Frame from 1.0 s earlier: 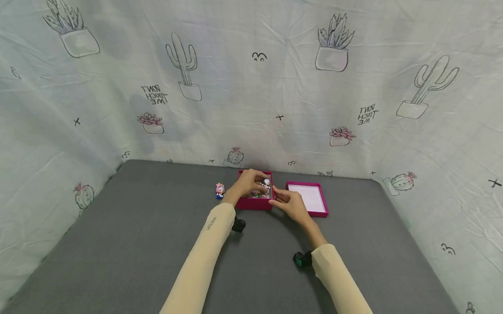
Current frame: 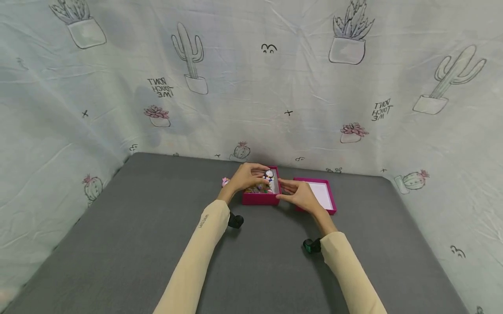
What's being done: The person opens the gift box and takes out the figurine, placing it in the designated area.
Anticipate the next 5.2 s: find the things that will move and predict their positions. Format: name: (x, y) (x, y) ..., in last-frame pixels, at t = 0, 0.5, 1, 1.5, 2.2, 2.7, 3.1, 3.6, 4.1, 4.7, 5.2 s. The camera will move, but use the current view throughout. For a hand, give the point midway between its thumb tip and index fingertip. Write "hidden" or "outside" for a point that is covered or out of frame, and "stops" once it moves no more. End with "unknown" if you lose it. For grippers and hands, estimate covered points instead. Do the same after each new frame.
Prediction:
white and blue dog figurine: (269, 176) (263, 173) (243, 170) (218, 170) (199, 175) (197, 179) (201, 183) (203, 183) (207, 184) (210, 186) (211, 187)
left hand: (267, 177) (261, 173) (241, 170) (214, 170) (196, 176) (194, 180) (197, 183) (199, 185) (202, 186) (206, 188) (207, 188)

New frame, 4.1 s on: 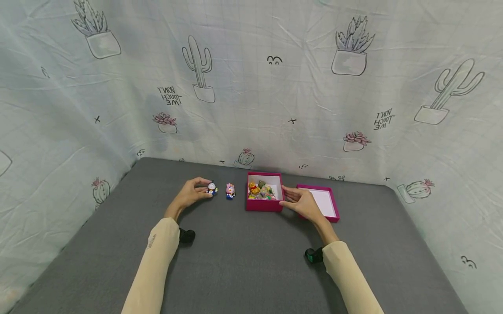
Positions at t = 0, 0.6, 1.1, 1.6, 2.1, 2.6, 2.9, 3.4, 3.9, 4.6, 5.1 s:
left hand: (207, 191) (210, 193) (212, 193) (210, 192) (210, 191) (203, 187) (197, 177) (214, 171) (231, 173) (252, 176) (263, 184)

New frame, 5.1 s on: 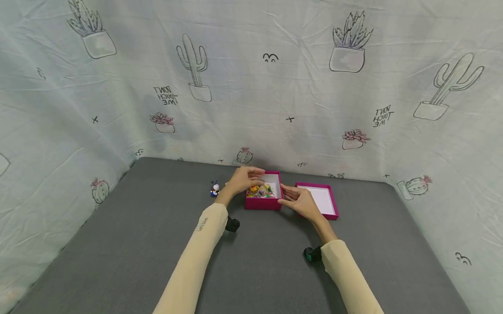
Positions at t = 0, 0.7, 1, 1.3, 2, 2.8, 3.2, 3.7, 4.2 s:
green and yellow figurine with brown head: (265, 188) hidden hidden hidden (266, 184) (262, 180) (256, 180) (246, 178) (234, 179)
left hand: (262, 178) (266, 185) (267, 185) (267, 186) (266, 183) (259, 181) (253, 181) (243, 178) (230, 180)

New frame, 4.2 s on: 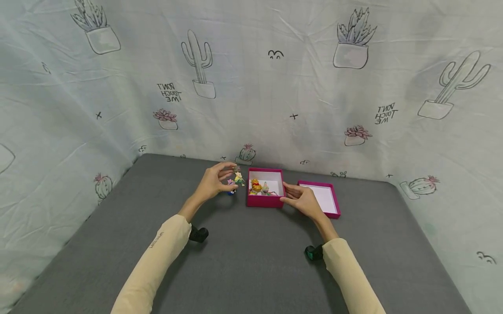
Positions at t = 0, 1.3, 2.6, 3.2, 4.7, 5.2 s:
green and yellow figurine with brown head: (238, 176) (207, 172) (204, 185) stops
left hand: (234, 177) (200, 174) (198, 185) (199, 186) (199, 183) (196, 173)

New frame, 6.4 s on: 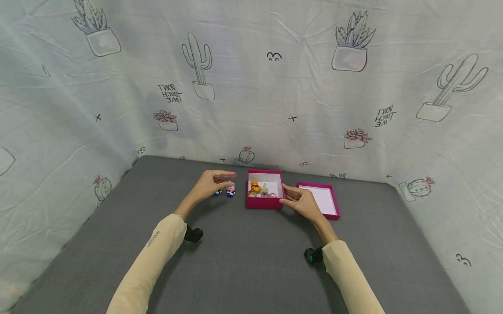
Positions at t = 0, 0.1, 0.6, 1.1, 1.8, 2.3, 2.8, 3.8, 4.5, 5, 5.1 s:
beige and pale blue figurine: (264, 190) (264, 190) (264, 190) (264, 190) (265, 190) (265, 190) (266, 188) (264, 179) (258, 178) (235, 173) (232, 174)
left hand: (231, 180) (235, 180) (248, 178) (263, 185) (266, 190) (264, 194) (266, 192) (266, 182) (258, 180) (235, 176) (232, 176)

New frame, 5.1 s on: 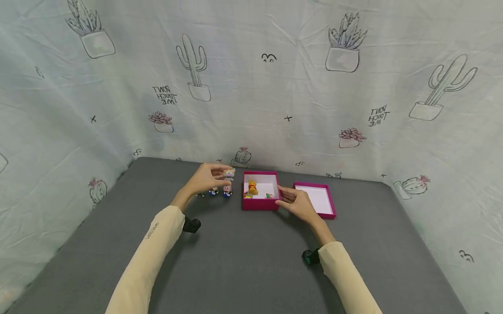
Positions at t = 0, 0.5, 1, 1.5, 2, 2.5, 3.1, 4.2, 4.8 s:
beige and pale blue figurine: (229, 174) (217, 173) (203, 173) (186, 174) (184, 180) (183, 185) (187, 187) stops
left hand: (229, 177) (216, 176) (202, 176) (185, 175) (181, 181) (182, 187) (185, 190) stops

